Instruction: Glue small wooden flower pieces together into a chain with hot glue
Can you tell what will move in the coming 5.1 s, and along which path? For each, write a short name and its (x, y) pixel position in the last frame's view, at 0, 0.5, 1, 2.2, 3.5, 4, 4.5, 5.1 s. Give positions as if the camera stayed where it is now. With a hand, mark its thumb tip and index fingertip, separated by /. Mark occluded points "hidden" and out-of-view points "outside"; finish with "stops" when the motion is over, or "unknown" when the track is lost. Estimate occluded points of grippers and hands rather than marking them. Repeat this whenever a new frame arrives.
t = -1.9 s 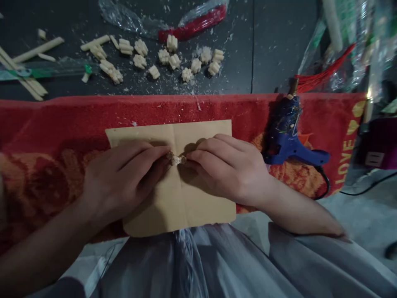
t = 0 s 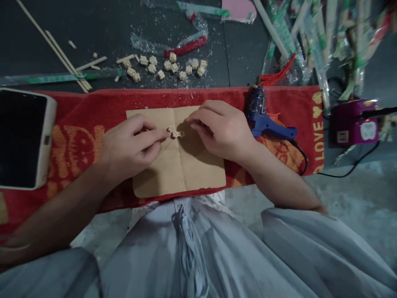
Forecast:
left hand: (156, 134)/(168, 135) (161, 132)/(173, 136) (145, 122)/(158, 119) (166, 131)/(170, 127) (168, 135)/(170, 133) (168, 134)/(169, 134) (166, 134)/(170, 132) (174, 133)/(174, 135)
right hand: (193, 121)/(184, 125) (194, 120)/(183, 123) (192, 122)/(182, 124) (181, 134)/(178, 134) (181, 129)/(185, 139) (182, 130)/(185, 139) (183, 128)/(183, 137) (181, 132)/(177, 137)

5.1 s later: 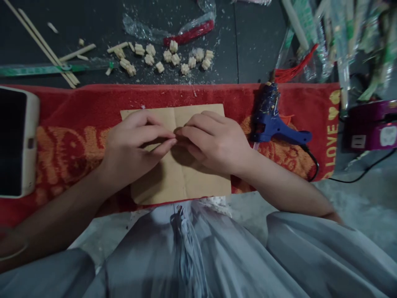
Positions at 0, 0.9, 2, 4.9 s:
left hand: (174, 136)/(175, 137) (131, 110)/(144, 108) (152, 120)/(152, 120) unknown
right hand: (182, 134)/(177, 138) (178, 138)/(178, 136) (177, 138)/(181, 138) (190, 135)/(191, 145)

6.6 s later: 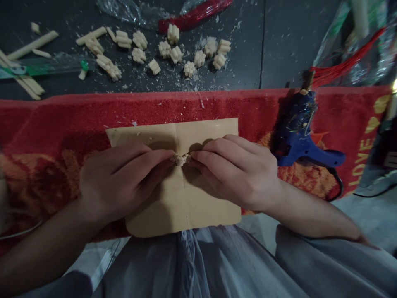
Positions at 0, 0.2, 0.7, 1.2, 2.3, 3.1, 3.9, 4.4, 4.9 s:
left hand: (168, 155)/(170, 153) (166, 158)/(170, 154) (168, 160)/(167, 162) (164, 173)/(176, 168) (171, 174)/(172, 171) (149, 170)/(132, 188) (163, 154)/(165, 143) (163, 155)/(162, 148) (164, 157)/(163, 157)
right hand: (192, 155)/(195, 162) (193, 155)/(195, 162) (193, 155)/(192, 157) (193, 158)/(190, 155) (191, 156)/(187, 154) (192, 158)/(191, 150) (191, 153)/(184, 153) (191, 153)/(189, 157) (191, 156)/(188, 156)

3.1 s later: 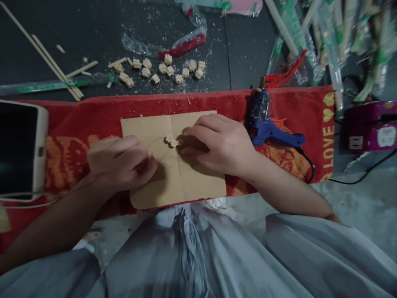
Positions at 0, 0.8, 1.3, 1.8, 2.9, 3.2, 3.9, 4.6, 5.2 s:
left hand: (150, 150)/(137, 166) (162, 141)/(165, 136) (162, 141)/(162, 141) (163, 140)/(162, 146) (163, 142)/(167, 140) (164, 143)/(166, 140) (164, 141)/(166, 138) (147, 140)/(160, 135) (139, 134)/(151, 132)
right hand: (184, 142)/(185, 139) (183, 139)/(179, 143) (182, 137)/(183, 144) (182, 138)/(182, 144) (181, 138)/(182, 143) (181, 139)/(182, 143) (182, 140)/(180, 142) (184, 137)/(180, 138) (196, 126)/(181, 127)

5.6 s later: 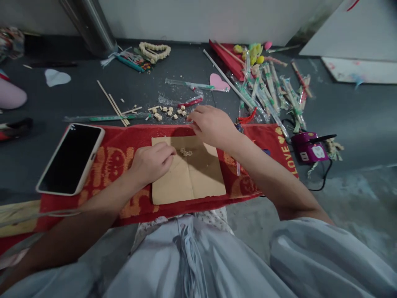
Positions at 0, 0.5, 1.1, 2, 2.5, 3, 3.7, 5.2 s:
small wooden flower piece: (164, 109) (164, 109) (169, 140) (171, 136) (167, 135) (168, 140) (175, 142) (175, 152)
left hand: (168, 153)/(173, 154) (170, 153)/(175, 154) (167, 144)/(171, 140) (170, 137)/(166, 140) (164, 137)/(162, 137) (165, 144)/(164, 141) (174, 146)/(172, 142) (173, 155)/(172, 153)
right hand: (194, 122)/(189, 124) (181, 116)/(177, 118) (181, 140)/(175, 138) (185, 132)/(179, 137) (228, 114)/(220, 113) (196, 133)/(189, 136) (179, 141)/(172, 143) (184, 155)/(184, 152)

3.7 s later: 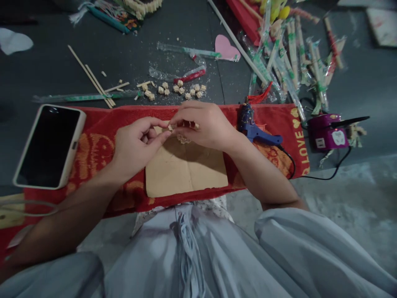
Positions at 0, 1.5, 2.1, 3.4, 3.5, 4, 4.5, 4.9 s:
small wooden flower piece: (170, 127) (172, 139) stops
left hand: (169, 132)/(167, 128) (169, 143)/(168, 140) (170, 143)/(170, 141) (168, 145)/(167, 144) stops
right hand: (175, 126)/(167, 128) (181, 142)/(182, 139) (184, 141)/(186, 143) (183, 140)/(182, 141) (183, 140)/(182, 141) (183, 139)/(182, 141) (188, 142)/(186, 141) (189, 140)/(190, 141)

